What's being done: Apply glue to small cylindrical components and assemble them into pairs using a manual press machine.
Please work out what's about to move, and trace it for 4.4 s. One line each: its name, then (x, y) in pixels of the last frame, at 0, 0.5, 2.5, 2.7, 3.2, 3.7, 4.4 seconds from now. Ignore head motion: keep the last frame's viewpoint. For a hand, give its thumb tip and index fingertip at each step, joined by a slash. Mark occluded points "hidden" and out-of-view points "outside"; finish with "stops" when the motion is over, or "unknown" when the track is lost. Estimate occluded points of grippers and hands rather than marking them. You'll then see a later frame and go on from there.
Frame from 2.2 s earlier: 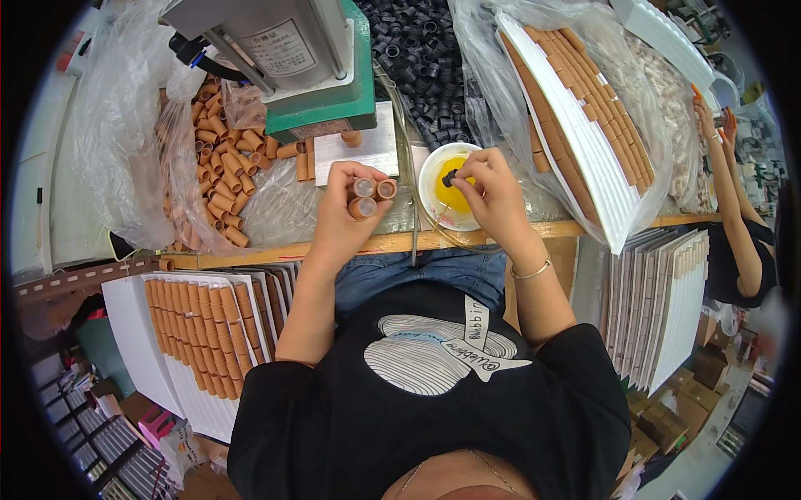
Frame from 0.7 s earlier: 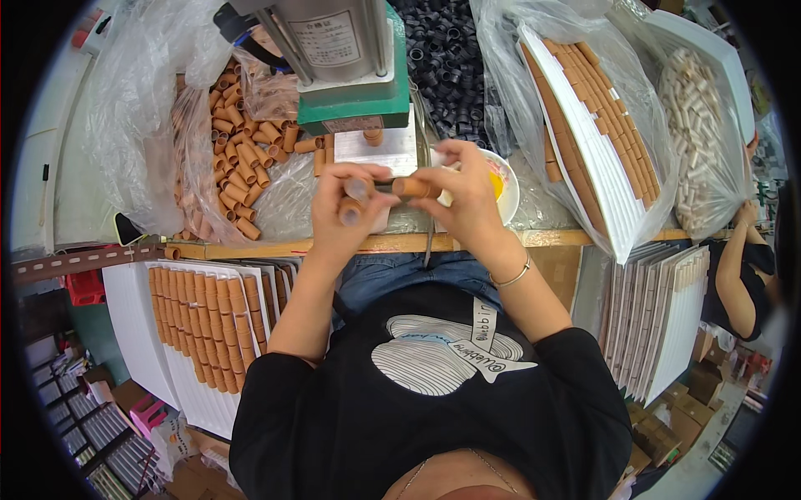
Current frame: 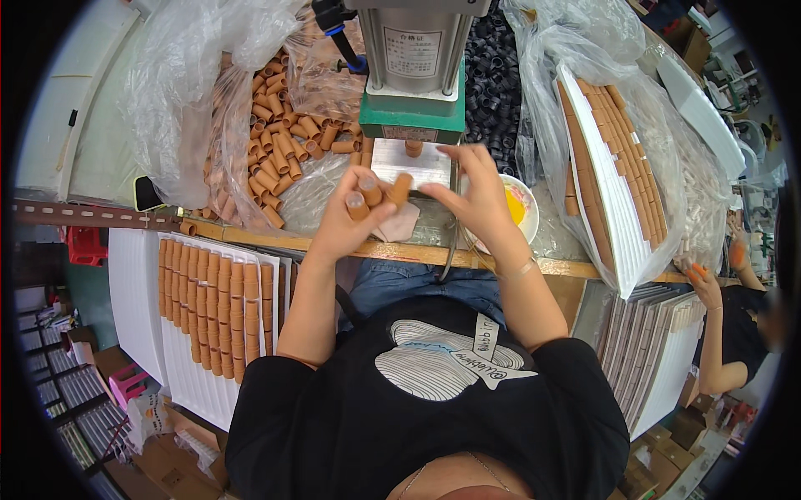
bunch of assembled brown tubes: (363, 200) (387, 242) (180, 341) (178, 335) (178, 335) hidden hidden
brown tube: (397, 194) (408, 223) (193, 342) (193, 342) (193, 342) hidden hidden
brown tube cap: (403, 182) (420, 218) hidden hidden hidden hidden hidden
black plastic insert: hidden hidden (540, 148) (540, 155) (543, 161) (530, 206) (488, 209)
left hand: (393, 206)/(373, 181) (401, 243)/(382, 218) (166, 347)/(162, 338) (161, 356)/(157, 343) (181, 369)/(172, 358) (264, 192)/(266, 183) (423, 189)/(445, 190)
right hand: (430, 188)/(446, 154) (430, 216)/(438, 202) (548, 147)/(550, 145) (552, 158)/(553, 153) (551, 166)/(551, 161) (538, 213)/(538, 208) (495, 218)/(499, 212)

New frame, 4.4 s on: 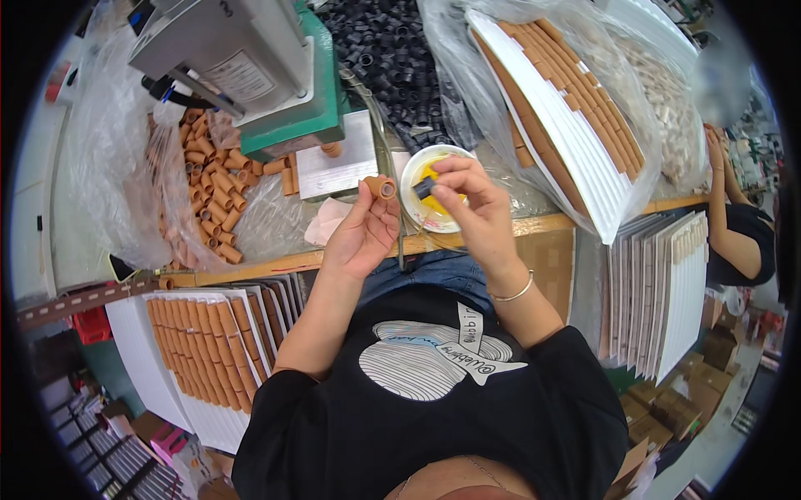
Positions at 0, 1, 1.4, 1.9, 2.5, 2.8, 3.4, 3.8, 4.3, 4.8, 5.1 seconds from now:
black plastic insert: (424, 187) (394, 190) (400, 182) hidden hidden hidden hidden hidden hidden hidden hidden
brown tube: (379, 187) (379, 180) (380, 177) (370, 177) (318, 223) (378, 225) (280, 183) (275, 215) (364, 207) (352, 190) (368, 189)
brown tube cap: hidden (616, 155) (474, 183) (374, 176) (316, 205) hidden hidden hidden hidden hidden hidden
black plastic insert: hidden hidden hidden hidden hidden hidden hidden hidden (430, 184) (417, 181) (398, 175)
brown tube: hidden hidden hidden hidden hidden hidden hidden hidden (394, 195) (372, 179) (381, 176)
left hand: (358, 185)/(381, 179) (363, 183)/(381, 171) (359, 179)/(369, 161) (352, 181)/(328, 161) (312, 225)/(322, 192) (387, 241)/(372, 200) (290, 181)/(271, 175) (301, 211)/(291, 195) (394, 212)/(392, 187) (355, 178)/(377, 175) (372, 176)/(388, 177)
right hand: (435, 195)/(438, 188) (619, 165)/(630, 159) (488, 185)/(464, 147) (377, 194)/(372, 163) (369, 199)/(372, 156) (386, 233)/(388, 213) (425, 109)/(430, 101) (452, 135)/(454, 131) (439, 196)/(445, 189) (429, 189)/(432, 182) (408, 195)/(411, 181)

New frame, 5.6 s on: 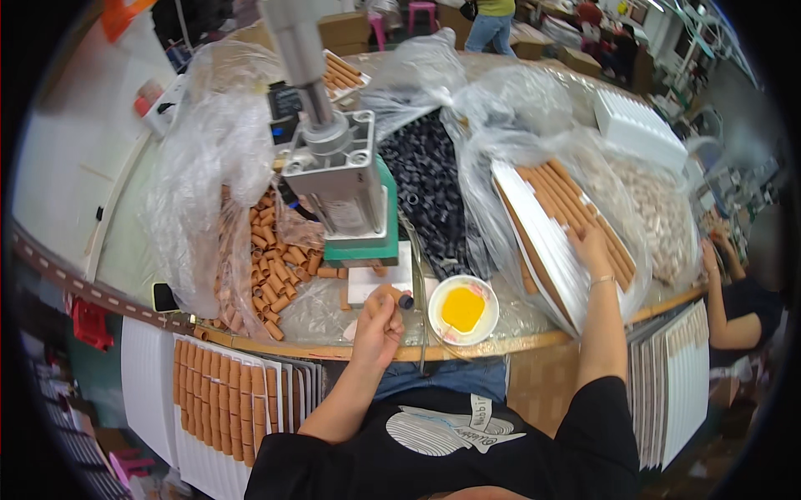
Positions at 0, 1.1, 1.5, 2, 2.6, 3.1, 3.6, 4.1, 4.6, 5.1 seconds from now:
brown tube: hidden hidden (318, 293) (403, 330) (335, 294) (348, 324) (398, 323) (384, 313) (380, 307) (379, 330)
brown tube: (390, 295) (420, 279) (336, 285) (419, 325) (386, 320) (359, 314) (412, 314) (394, 304) (391, 296) (391, 318)
brown tube cap: (573, 234) (424, 272) (344, 294) hidden hidden hidden hidden hidden hidden hidden
black plastic insert: hidden hidden hidden hidden hidden (457, 295) (434, 304) (417, 291) (413, 284) hidden
brown tube: hidden hidden hidden hidden hidden (378, 308) (424, 309) (413, 301) (402, 288) (390, 305)
brown tube cap: hidden hidden hidden hidden hidden hidden hidden (565, 211) (492, 262) (410, 306)
left hand: (388, 297)/(391, 289) (384, 281)/(367, 267) (337, 288)/(333, 270) (424, 338)/(409, 326) (346, 299)/(330, 285) (381, 318)/(366, 306) (421, 319)/(412, 305) (411, 311)/(399, 297) (397, 298)/(388, 287) (391, 323)/(389, 305)
right hand: (573, 236)/(581, 232) (411, 297)/(413, 278) (388, 277)/(398, 255) (422, 326)/(429, 319) (451, 250)/(450, 245) (464, 298)/(466, 295) (437, 317)/(440, 307) (558, 211)/(565, 210) (495, 272)/(501, 241) (419, 313)/(408, 288)

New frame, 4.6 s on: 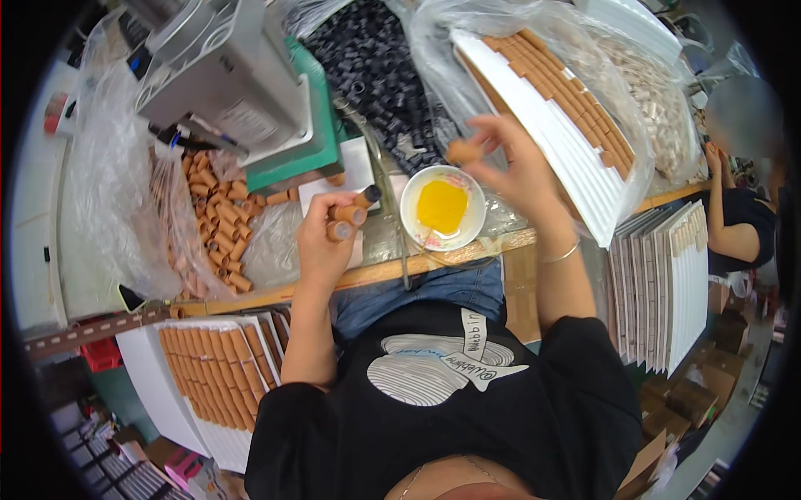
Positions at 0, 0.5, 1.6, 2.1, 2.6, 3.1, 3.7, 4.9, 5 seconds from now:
brown tube: (339, 231) (344, 260) (317, 256) (329, 289) hidden hidden hidden hidden hidden
brown tube: (349, 215) (354, 242) (329, 237) (343, 270) hidden hidden hidden hidden hidden
brown tube: (360, 201) (349, 227) (349, 233) (354, 262) hidden hidden hidden hidden hidden
brown tube cap: (464, 151) (373, 223) (352, 223) hidden hidden hidden hidden hidden hidden
brown tube: hidden hidden hidden hidden hidden hidden hidden (288, 236) (314, 230)
left hand: (357, 215)/(343, 205) (356, 247)/(347, 228) (353, 245)/(324, 229) (369, 277)/(344, 262) (257, 368)/(236, 367) (195, 408)/(188, 413) (194, 447)/(188, 428) (301, 247)/(288, 233) (330, 248)/(315, 226)
right hand: (471, 162)/(473, 123) (386, 228)/(365, 202) (366, 235)/(363, 204) (358, 260)/(375, 252) (401, 166)/(419, 180) (426, 129)/(423, 121) (426, 120)/(426, 115) (440, 197)/(435, 191) (446, 193)/(443, 188)

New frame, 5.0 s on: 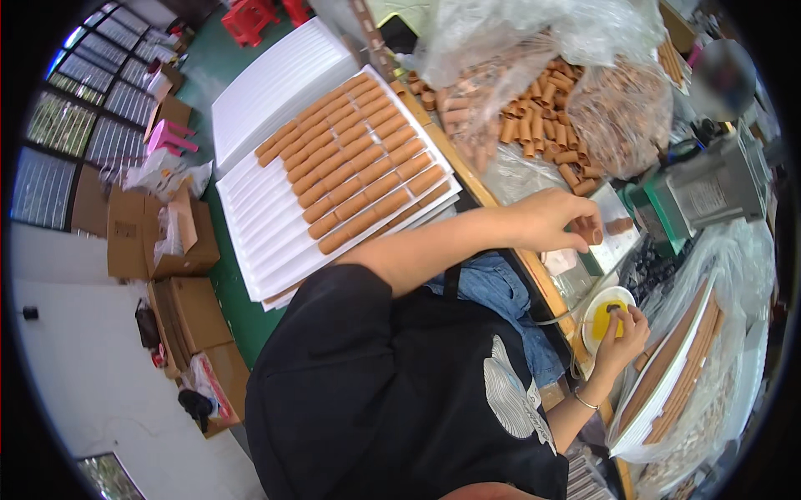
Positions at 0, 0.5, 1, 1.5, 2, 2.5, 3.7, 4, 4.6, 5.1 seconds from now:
black plastic insert: (613, 309) (616, 299) (614, 296) (599, 281) (606, 284) hidden hidden hidden hidden hidden
brown tube: (591, 232) (588, 276) (599, 283) (594, 273) (600, 268) (593, 273) (570, 253) (531, 138) (560, 232) (576, 263)
brown tube cap: hidden hidden hidden hidden (664, 389) (598, 289) (579, 256) hidden hidden hidden
black plastic insert: hidden hidden hidden hidden hidden hidden hidden hidden (608, 315) (616, 292)
brown tube: hidden hidden hidden hidden hidden hidden hidden hidden (579, 253) (599, 277)
left hand: (582, 251)/(593, 232) (580, 284)/(596, 271) (593, 276)/(597, 275) (591, 265)/(598, 272) (595, 269)/(599, 254) (588, 281)/(596, 257) (566, 264)/(577, 248) (540, 152)/(535, 135) (577, 237)/(583, 237) (595, 268)/(599, 273)
right hand: (617, 315)/(620, 311) (621, 310)/(620, 303) (614, 309)/(620, 306) (663, 388)/(668, 394) (655, 386)/(664, 382) (592, 291)/(604, 277) (606, 279)/(616, 271) (643, 271)/(638, 264) (604, 324)/(608, 323) (617, 306)/(624, 309)

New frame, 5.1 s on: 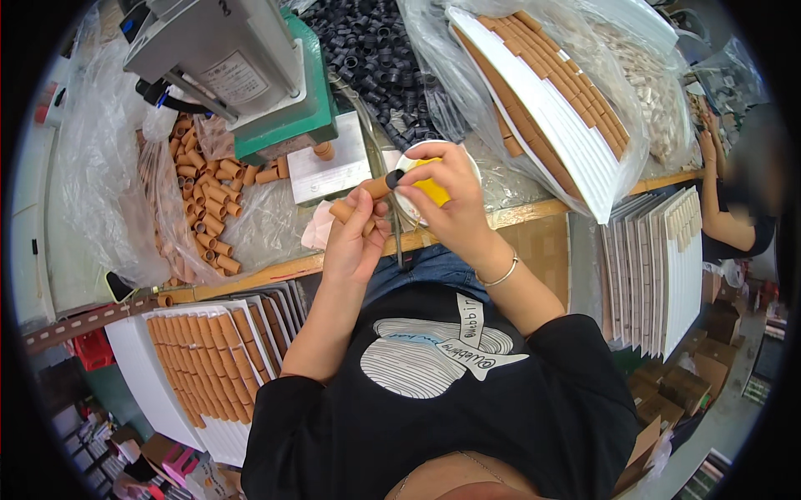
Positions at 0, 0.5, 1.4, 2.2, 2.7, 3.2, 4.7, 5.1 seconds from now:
brown tube: (347, 214) (337, 207) (299, 214) (283, 234) (307, 222) hidden (320, 216) (333, 208)
black plastic insert: (396, 179) (388, 181) (352, 186) hidden hidden hidden hidden hidden
brown tube: (376, 187) (368, 183) (331, 185) (317, 224) (325, 201) (260, 190) (330, 201) (341, 191)
brown tube cap: hidden (541, 70) (367, 187) (318, 211) hidden hidden hidden hidden
brown tube cap: hidden hidden hidden hidden hidden hidden (525, 58) (381, 168)
left hand: (360, 193)/(373, 184) (355, 189)/(362, 175) (324, 189)/(314, 174) (307, 222)/(309, 198) (327, 213)/(303, 191) (264, 197)/(257, 183) (345, 200)/(328, 192) (334, 197)/(329, 178)
right hand: (405, 191)/(412, 184) (529, 72)/(539, 66) (377, 201)/(361, 174) (352, 195)/(353, 154) (392, 155)/(395, 146) (409, 116)/(409, 110) (523, 58)/(537, 59) (395, 175)/(384, 134)

